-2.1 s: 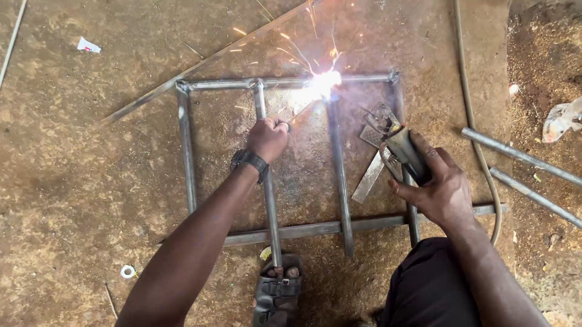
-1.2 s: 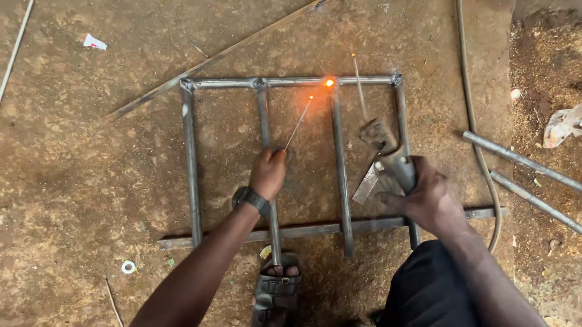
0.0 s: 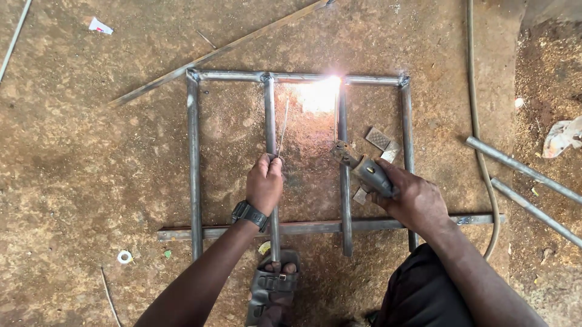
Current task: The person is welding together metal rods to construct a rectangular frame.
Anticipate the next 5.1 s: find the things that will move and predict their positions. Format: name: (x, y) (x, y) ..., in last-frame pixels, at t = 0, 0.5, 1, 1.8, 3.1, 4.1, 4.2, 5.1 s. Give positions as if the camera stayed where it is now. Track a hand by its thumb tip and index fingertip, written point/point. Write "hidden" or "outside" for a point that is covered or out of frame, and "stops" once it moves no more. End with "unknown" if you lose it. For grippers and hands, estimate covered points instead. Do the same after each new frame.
welding electrode holder: (367, 172) (369, 168) (368, 170) (369, 172) (423, 146) (427, 145) (425, 146) (423, 147)
left hand: (277, 158)/(282, 163) (278, 158)/(281, 161) (276, 160)/(280, 162) (277, 161)/(279, 162) (259, 160)/(263, 158) (258, 162)/(261, 160) stops
right hand: (369, 201)/(381, 161) (375, 196)/(381, 155) (370, 200)/(382, 158) (370, 201)/(379, 155) (404, 177)/(443, 130) (405, 177)/(448, 133) (405, 178)/(445, 134) (406, 179)/(441, 131)

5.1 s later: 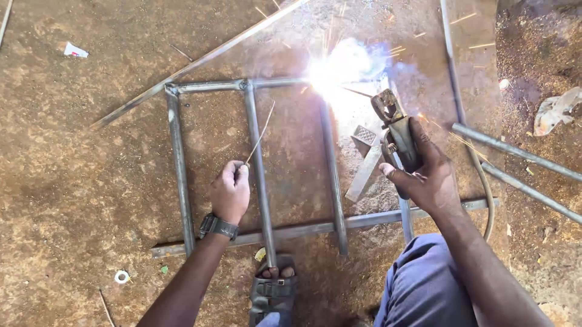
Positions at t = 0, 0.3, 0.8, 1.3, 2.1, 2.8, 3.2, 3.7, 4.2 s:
welded metal rod frame with crossbar: (294, 157) (294, 157) (294, 157) (294, 157) (294, 157) (294, 157) (294, 157) (294, 157) (325, 155)
welding electrode holder: (399, 136) (403, 135) (397, 137) (400, 137) (402, 133) (414, 131) (524, 141) hidden hidden
thin bent filler rod: (262, 133) (259, 135) (260, 135) (261, 134) (259, 132) (250, 134) (160, 164) (154, 242) (190, 229)
left hand: (242, 166)/(244, 169) (241, 168)/(244, 167) (240, 169)/(242, 168) (243, 168)/(244, 167) (245, 165)/(243, 166) (239, 171)/(235, 168) (193, 211)/(188, 203) (187, 259)/(185, 256) (225, 245)/(222, 242)
right hand: (385, 169)/(415, 118) (385, 168)/(420, 116) (381, 168)/(416, 119) (385, 168)/(416, 118) (384, 165)/(416, 114) (395, 159)/(427, 115) (476, 162)/(516, 151) unknown

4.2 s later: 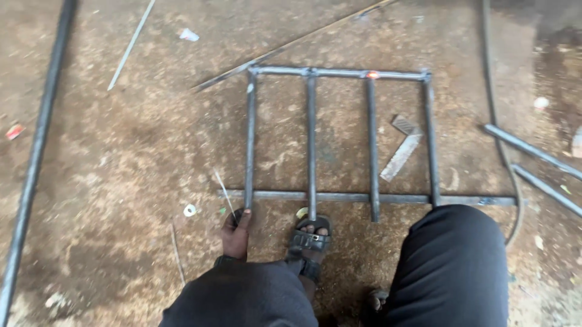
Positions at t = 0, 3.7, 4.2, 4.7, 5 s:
welded metal rod frame with crossbar: (342, 138) (488, 77) (543, 96) (551, 37) (417, 61)
welding electrode holder: hidden hidden hidden outside (495, 120)
thin bent filler rod: (225, 193) hidden (492, 15) (487, 4) (381, 79)
left hand: (249, 213)/(247, 213) outside (466, 152)/(460, 116) (396, 126)/(408, 95) (313, 125)/(323, 105)

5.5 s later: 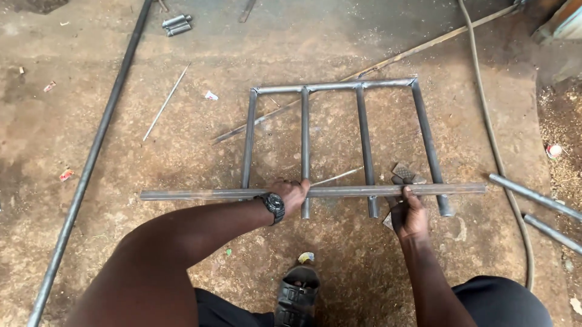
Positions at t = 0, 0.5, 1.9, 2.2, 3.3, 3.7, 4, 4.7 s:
welded metal rod frame with crossbar: (336, 141) (329, 156) (334, 160) stops
welding electrode holder: (400, 198) (390, 220) hidden hidden (477, 63) (355, 95) (299, 111) (269, 77)
thin bent filler rod: (336, 176) (332, 203) (255, 164) (247, 160) (219, 125) (207, 110) (239, 138) (227, 109)
left hand: (296, 193)/(299, 188) (293, 213)/(299, 205) (221, 174)/(220, 172) (216, 171)/(214, 166) (181, 88)/(175, 87) (217, 142)/(224, 141) (273, 150)/(277, 158) (266, 106)/(271, 114)
right hand: (406, 190)/(410, 180) (390, 204)/(382, 209) unknown

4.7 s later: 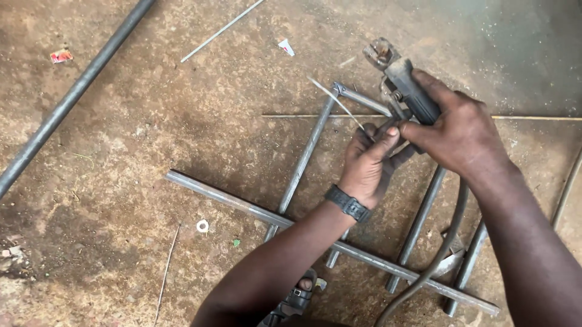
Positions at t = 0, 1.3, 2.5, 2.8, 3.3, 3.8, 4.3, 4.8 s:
welding electrode holder: (406, 86) (398, 96) (400, 95) (398, 94) (399, 96) stops
thin bent filler rod: (336, 101) (334, 110) (339, 112) stops
left hand: (392, 132)/(386, 138) (386, 138)/(375, 140) (389, 136)/(376, 140) (390, 135)/(379, 134) (389, 140)/(383, 136) (390, 143)/(376, 147) (389, 142)/(385, 136) (391, 144)/(377, 145)
right hand: (409, 129)/(424, 76) (395, 139)/(411, 83) (401, 138)/(414, 84) (397, 135)/(407, 78) (401, 141)/(413, 82) (400, 144)/(417, 89) stops

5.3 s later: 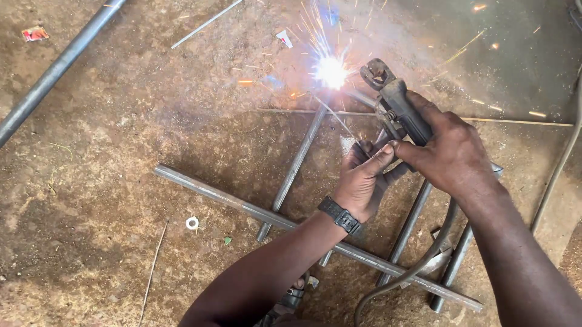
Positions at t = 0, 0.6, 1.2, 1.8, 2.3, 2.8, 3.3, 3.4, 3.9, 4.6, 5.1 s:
welding electrode holder: (400, 104) (399, 105) (400, 122) (385, 162) (384, 161) (384, 161) (383, 161) (383, 161) (383, 162) (385, 162) (399, 162)
thin bent filler rod: (336, 115) (335, 117) (337, 125) (331, 142) (329, 142) (329, 143) (329, 143) (329, 143) (329, 143) (328, 142) (335, 125)
left hand: (389, 148)/(383, 143) (387, 150)/(373, 150) (387, 164)/(374, 161) (364, 193)/(360, 183) (360, 191)/(352, 181) (361, 191)/(358, 176) (359, 191)/(350, 182) (359, 191)/(351, 183) (359, 191)/(350, 183) (359, 190)/(349, 185) (331, 153)/(337, 160)
right hand: (399, 150)/(417, 93) (393, 151)/(415, 95) (398, 161)/(416, 112) (372, 188)/(398, 163) (365, 188)/(399, 155) (365, 187)/(400, 158) (365, 188)/(399, 156) (364, 187)/(399, 156) (365, 189)/(398, 157) (364, 188)/(399, 157) (378, 186)/(415, 159)

